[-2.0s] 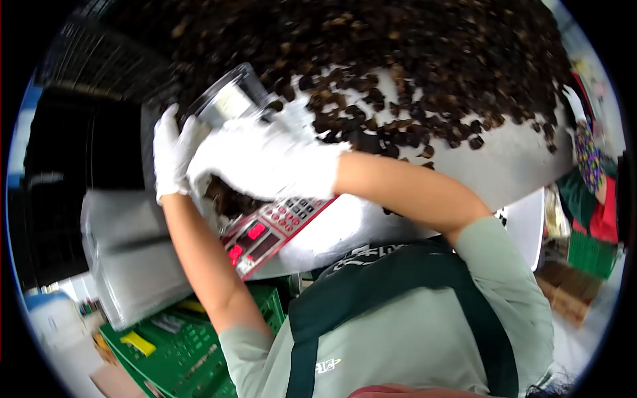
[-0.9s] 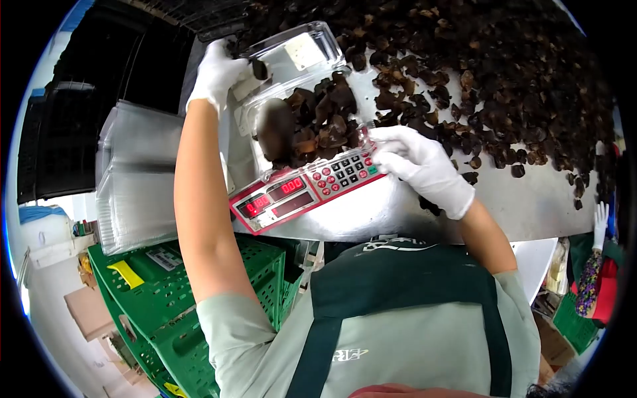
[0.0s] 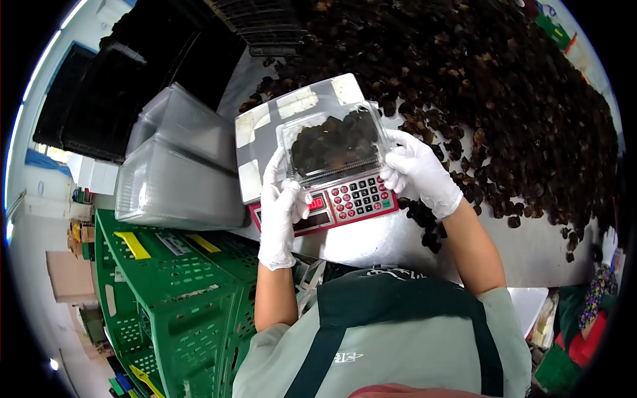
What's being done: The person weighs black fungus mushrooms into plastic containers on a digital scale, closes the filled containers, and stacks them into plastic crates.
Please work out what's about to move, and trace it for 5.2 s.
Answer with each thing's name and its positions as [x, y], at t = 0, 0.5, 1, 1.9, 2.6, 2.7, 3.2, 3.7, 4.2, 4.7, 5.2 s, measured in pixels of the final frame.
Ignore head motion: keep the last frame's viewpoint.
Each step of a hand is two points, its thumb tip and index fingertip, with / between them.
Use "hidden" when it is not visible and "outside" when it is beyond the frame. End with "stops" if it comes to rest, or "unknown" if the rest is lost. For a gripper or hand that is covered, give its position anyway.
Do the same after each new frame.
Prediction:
clear plastic clamshell container: [331, 145] [332, 163] [283, 289] [149, 364] hidden hidden hidden hidden hidden hidden hidden
clear plastic clamshell container: hidden hidden hidden hidden [143, 144] [117, 116] [318, 121] [323, 129] stops
handful of black fungus: hidden hidden hidden hidden hidden hidden hidden [451, 206] [433, 217] [450, 165] [314, 158]
left hand: [296, 182]/[281, 152] [298, 206]/[278, 177] [223, 376]/[167, 286] [104, 328]/[99, 319] [123, 173]/[120, 162] [108, 147]/[106, 128] [359, 163]/[356, 136] [378, 220]/[402, 208] [401, 235]/[416, 227] [298, 185]/[296, 170] [319, 187]/[311, 179]
right hand: [390, 156]/[380, 137] [389, 176]/[378, 155] [358, 275]/[330, 213] [402, 171]/[389, 152] [490, 215]/[488, 202] [483, 205]/[482, 190] [423, 173]/[431, 169] [536, 217]/[533, 216] [424, 238]/[433, 195] [438, 167]/[442, 154] [341, 167]/[325, 141]

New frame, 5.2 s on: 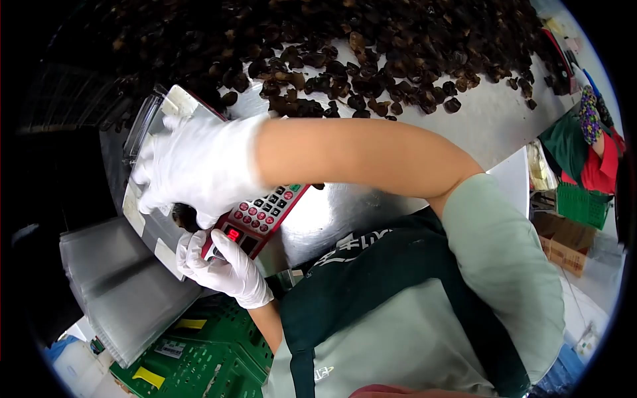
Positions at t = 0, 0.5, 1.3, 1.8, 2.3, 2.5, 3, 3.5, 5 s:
clear plastic clamshell container: [159, 174] [159, 174] [159, 174] [159, 174] [159, 174] [159, 174] [159, 174] [159, 174] [191, 161]
handful of black fungus: [185, 214] [192, 183] [192, 183] [192, 183] hidden hidden hidden hidden hidden
handful of black fungus: hidden [375, 92] [364, 88] [165, 135] [202, 164] [202, 164] hidden hidden hidden
small bunch of black fungus: hidden hidden hidden hidden hidden hidden [270, 93] [191, 88] hidden
left hand: [215, 232]/[201, 232] [213, 236]/[197, 229] [211, 231]/[198, 221] [197, 239]/[169, 232] [189, 216]/[162, 199] [191, 215]/[166, 198] [195, 215]/[167, 200] [153, 273]/[131, 264] [120, 161]/[102, 160]
right hand: [211, 204]/[181, 189] [393, 154]/[388, 145] [361, 94]/[358, 77] [165, 147]/[167, 130] [358, 78]/[357, 37] [392, 70]/[393, 55] [274, 100]/[262, 71] [179, 107]/[177, 98] [152, 141]/[149, 130]

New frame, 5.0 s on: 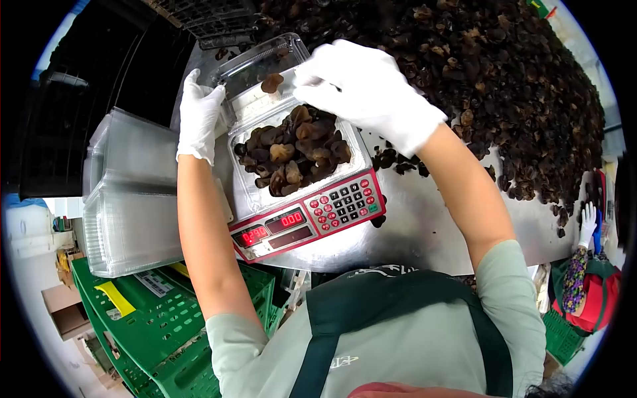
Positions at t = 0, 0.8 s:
left hand: [223, 85]/[202, 72] [212, 87]/[196, 85]
right hand: [302, 95]/[303, 84] [339, 114]/[323, 90]

